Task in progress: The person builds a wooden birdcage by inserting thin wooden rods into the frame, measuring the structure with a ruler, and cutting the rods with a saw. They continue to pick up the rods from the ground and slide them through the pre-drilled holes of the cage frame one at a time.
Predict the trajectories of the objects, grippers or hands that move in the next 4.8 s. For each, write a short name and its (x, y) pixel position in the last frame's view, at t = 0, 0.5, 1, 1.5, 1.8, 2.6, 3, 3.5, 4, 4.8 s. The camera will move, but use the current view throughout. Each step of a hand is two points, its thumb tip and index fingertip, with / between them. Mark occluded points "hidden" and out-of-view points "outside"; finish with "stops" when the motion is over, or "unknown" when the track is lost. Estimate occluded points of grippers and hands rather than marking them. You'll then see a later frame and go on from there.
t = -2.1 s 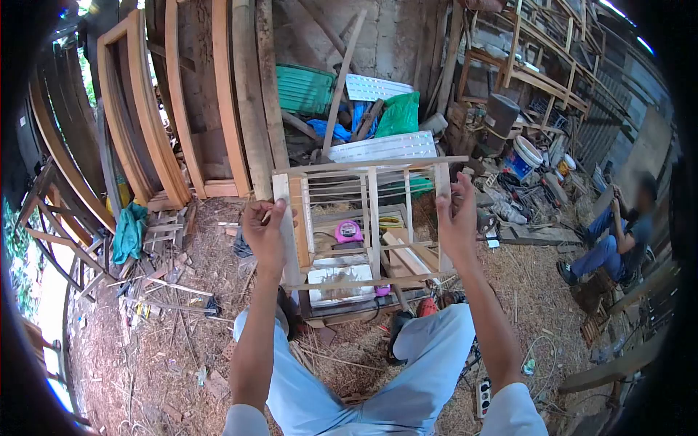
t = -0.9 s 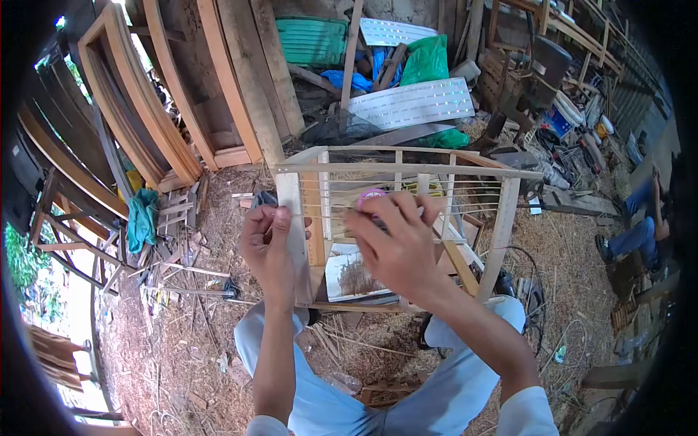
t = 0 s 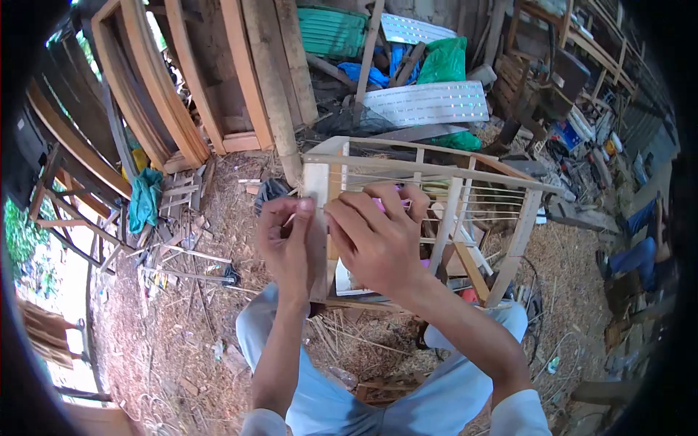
wooden birdcage frame: (414, 220) (404, 228) (397, 229) (411, 232) (425, 235) (441, 231) (453, 227) (439, 214) (444, 212) (445, 218)
thin wooden rod: (321, 210) (315, 210) (316, 212) (327, 207) (338, 212) (400, 221) (433, 222) (420, 219) (421, 228) (427, 231)
left hand: (304, 199)/(301, 206) (303, 209)/(303, 202) (312, 215)/(309, 206) (302, 196)/(307, 193) (320, 201)/(317, 183) (339, 196)/(344, 182) (353, 210)/(363, 196) (334, 223)/(336, 199) (342, 232)/(340, 211) (346, 228)/(349, 206)
right hand: (338, 223)/(339, 209) (328, 218)/(325, 209) (326, 211)/(327, 205) (342, 213)/(333, 206) (351, 214)/(351, 203) (365, 225)/(370, 210) (391, 232)/(397, 217) (353, 227)/(354, 221) (362, 233)/(362, 230) (377, 227)/(376, 218)

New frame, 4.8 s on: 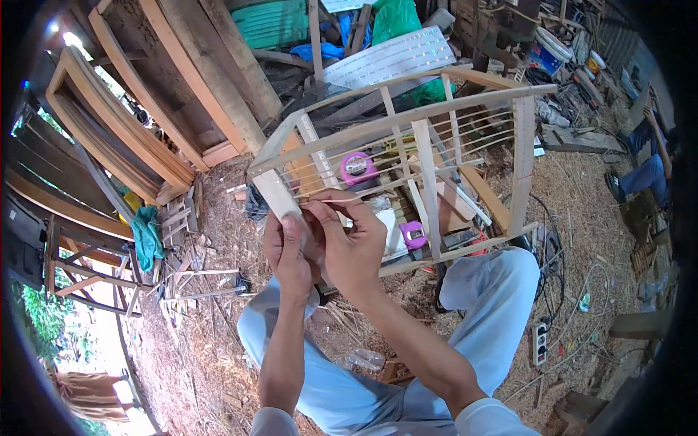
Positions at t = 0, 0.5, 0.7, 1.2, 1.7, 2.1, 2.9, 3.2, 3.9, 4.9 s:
wooden birdcage frame: (398, 174) (399, 179) (398, 180) (400, 179) (402, 182) (405, 186) (405, 180) (409, 182) (410, 184) (426, 184)
thin wooden rod: (376, 195) (377, 198) (376, 199) (378, 199) (383, 197) (390, 195) (400, 190) (399, 184) (404, 189) (425, 163)
left hand: (286, 214)/(291, 190) (289, 214)/(290, 191) (287, 215)/(290, 191) (290, 219)/(292, 192) (293, 216)/(299, 190) (304, 215)/(309, 188) (310, 208)/(316, 185) (308, 204)/(321, 191) (310, 200)/(309, 178) (342, 193)/(333, 186)
right hand: (317, 205)/(315, 195) (317, 203)/(318, 195) (317, 207)/(317, 197) (316, 206)/(315, 197) (319, 205)/(322, 200) (322, 201)/(323, 201) (331, 191)/(330, 195) (331, 190)/(330, 190) (331, 193)/(332, 192) (512, 146)/(513, 133)

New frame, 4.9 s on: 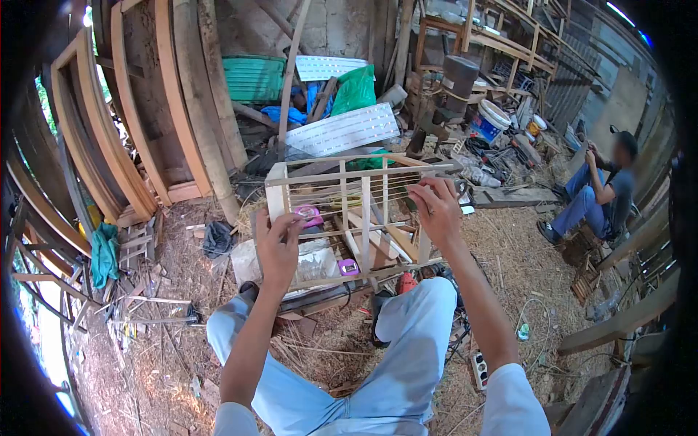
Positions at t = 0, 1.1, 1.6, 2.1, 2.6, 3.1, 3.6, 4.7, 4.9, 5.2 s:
thin wooden rod: (354, 205) (353, 198) (350, 200) (343, 195) (348, 200) (361, 200) (358, 203) (360, 207) (356, 206) hidden
left hand: (300, 222)/(296, 216) (294, 206)/(290, 207) (295, 203)/(290, 205) (295, 198)/(289, 190) (303, 212)/(304, 202) (351, 196)/(359, 167) (339, 220)/(343, 209) (353, 222)/(349, 219) (301, 261)/(297, 257) (372, 180)/(366, 161)
right hand: (414, 195)/(414, 186) (416, 187)/(416, 181) (415, 188)/(432, 172) (416, 178)/(422, 167) (375, 202)/(376, 197) (378, 211)/(376, 204) (380, 210)/(381, 205) (379, 207)/(378, 201) stops

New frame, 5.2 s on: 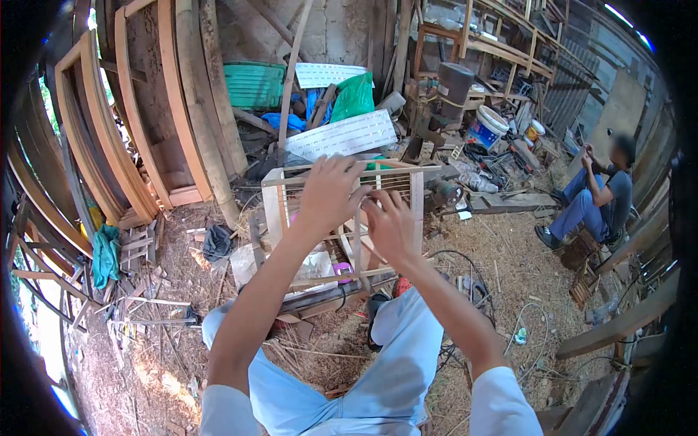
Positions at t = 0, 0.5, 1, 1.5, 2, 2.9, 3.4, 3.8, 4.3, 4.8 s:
wooden birdcage frame: (347, 220) (346, 221) (348, 219) (350, 219) (349, 217) (351, 220) (349, 213) (328, 199) (320, 203) (322, 198)
left hand: (363, 185)/(357, 167) (366, 188)/(361, 172) (367, 187)/(363, 171) (370, 189)/(365, 173) (368, 186)/(364, 170) (360, 180)/(360, 163) (276, 220)/(275, 212) (267, 234)/(264, 227) (275, 243)/(269, 228) (259, 248)/(247, 235)
right hand: (369, 212)/(366, 204) (372, 215)/(371, 207) (372, 211)/(374, 207) (373, 210)/(372, 206) (366, 207)/(370, 215) (413, 188)/(428, 171) (412, 176)/(422, 169) (374, 191)/(384, 184) (364, 203)/(384, 186) (367, 212)/(389, 198)

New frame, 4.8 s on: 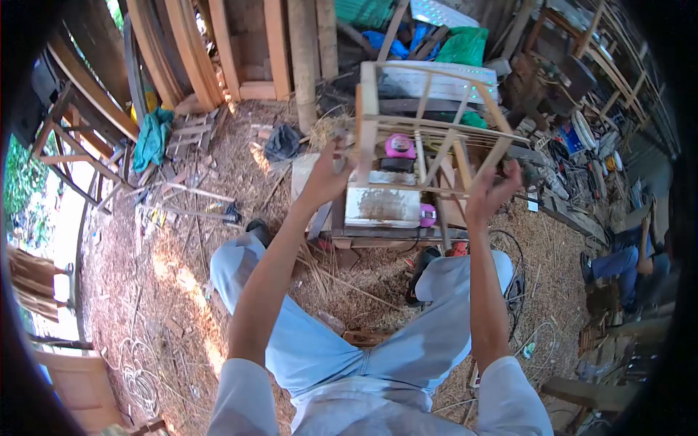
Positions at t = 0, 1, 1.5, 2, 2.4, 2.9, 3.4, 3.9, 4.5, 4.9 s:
thin wooden rod: hidden (308, 218) (307, 218) (300, 215) (282, 204) (283, 174) (307, 197) (458, 199) (507, 167) (500, 166)
left hand: (357, 159)/(344, 140) (329, 237)/(328, 237) (332, 235)/(330, 237) (315, 240)/(315, 240) (289, 210)/(287, 209) (290, 183)/(290, 178) (294, 189)/(296, 186) (388, 199)/(392, 181) (421, 171)/(420, 163) (440, 160)/(434, 153)
right hand: (488, 163)/(511, 159) (337, 268)/(336, 253) (334, 265)/(333, 249) (319, 257)/(321, 253) (301, 235)/(300, 236) (305, 206)/(305, 207) (317, 200)/(317, 198) (400, 217)/(393, 202) (481, 163)/(476, 163) (469, 156)/(464, 159)

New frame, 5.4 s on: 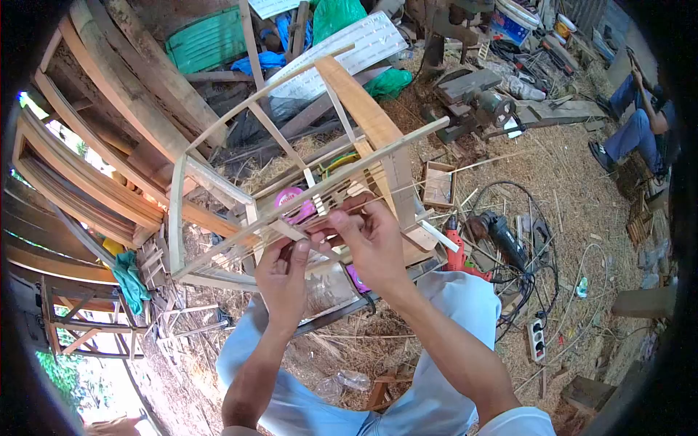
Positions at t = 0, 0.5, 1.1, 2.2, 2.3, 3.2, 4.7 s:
wooden birdcage frame: (300, 185) (301, 183) (298, 188) (278, 189) (278, 190) (289, 196) (292, 201)
thin wooden rod: (420, 182) (420, 182) (409, 186) (402, 200) (402, 201) (414, 236) (424, 241)
left hand: (301, 240)/(300, 229) (304, 245)/(296, 234) (289, 240)/(288, 233) (252, 238)/(258, 230) (259, 242)/(264, 234) (290, 265)/(290, 253) (289, 270)/(281, 265)
right hand: (336, 209)/(334, 208) (340, 210)/(338, 209) (327, 213)/(324, 209) (306, 228)/(300, 227) (304, 230)/(298, 227) (328, 245)/(327, 244) (326, 252)/(328, 249)

